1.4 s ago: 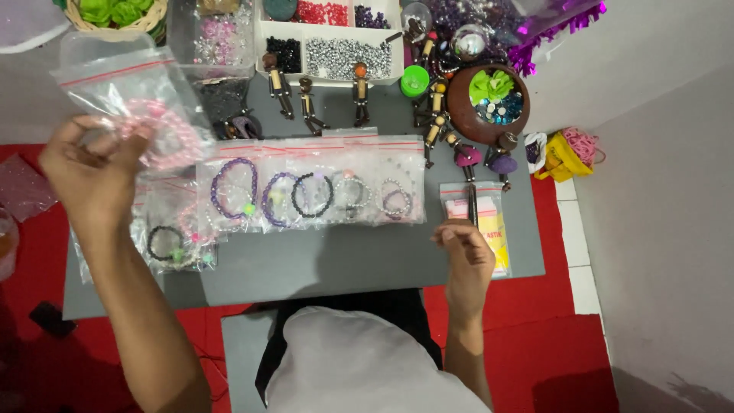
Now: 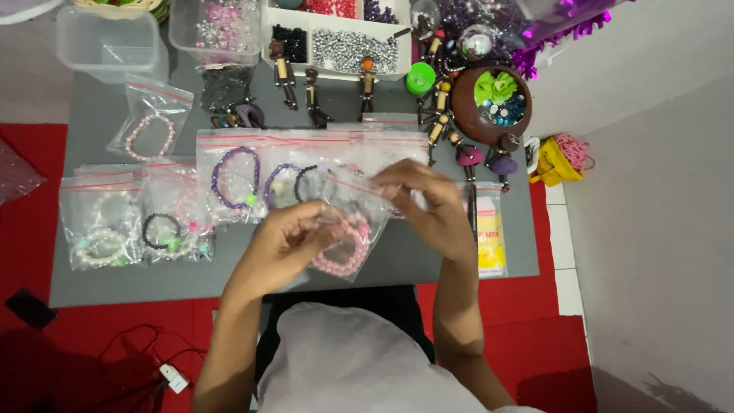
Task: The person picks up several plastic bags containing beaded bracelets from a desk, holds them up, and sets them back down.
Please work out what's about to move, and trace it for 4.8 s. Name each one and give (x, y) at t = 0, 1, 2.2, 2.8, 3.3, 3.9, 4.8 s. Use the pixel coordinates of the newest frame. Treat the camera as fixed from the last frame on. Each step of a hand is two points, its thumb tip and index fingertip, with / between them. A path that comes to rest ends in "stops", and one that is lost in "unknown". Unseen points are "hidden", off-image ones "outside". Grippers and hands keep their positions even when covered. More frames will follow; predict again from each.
clear plastic zip bag: (346, 227) (353, 258) (365, 279) (382, 286) (364, 275) (408, 266) (332, 250)
pink beaded bracelet with bright pink charm: (342, 243) hidden hidden (363, 269) (359, 256) (354, 238) (454, 236)
left hand: (341, 235)/(347, 223) (352, 268)/(351, 284) (358, 281)/(353, 297) (349, 280)/(338, 296) (384, 280)/(374, 286) (360, 246)/(339, 221) (306, 244)/(286, 232)
right hand: (382, 191)/(371, 184) (355, 278)/(360, 278) (362, 284)/(367, 289) (395, 265)/(408, 284) (381, 271)/(375, 280) (388, 259)/(389, 229) (494, 225)/(491, 212)

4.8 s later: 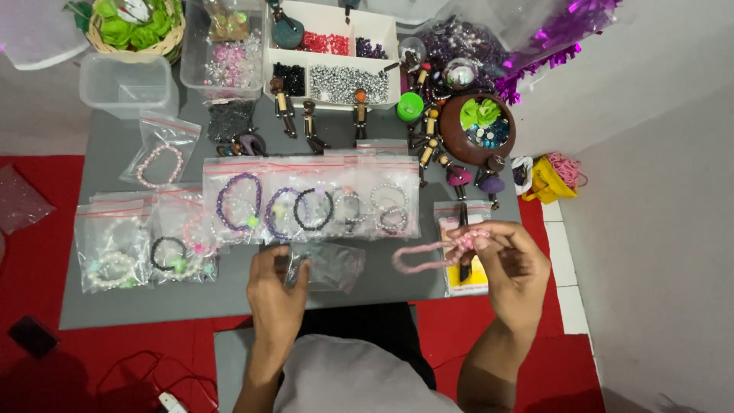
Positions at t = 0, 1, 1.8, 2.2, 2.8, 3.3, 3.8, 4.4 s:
clear plastic zip bag: (327, 266) (345, 267) (345, 267) (345, 267) (345, 267) (345, 267) (345, 267) (330, 267)
pink beaded bracelet with bright pink charm: (442, 251) (394, 229) (384, 247) (369, 246) (371, 248) (363, 246) (357, 240) (333, 226)
left hand: (305, 263)/(286, 252) (320, 231)/(329, 231) (390, 268)/(394, 239) (364, 246)/(373, 243) (374, 256)/(369, 265) (356, 251)/(364, 260) (364, 250)/(381, 238) (333, 224)/(343, 216)
right hand: (478, 240)/(474, 228) (456, 222)/(455, 211) (398, 243)/(383, 245) (388, 240)/(383, 212) (376, 251)/(379, 243) (373, 237)/(372, 230) (367, 244)/(365, 227) (349, 272)/(355, 272)

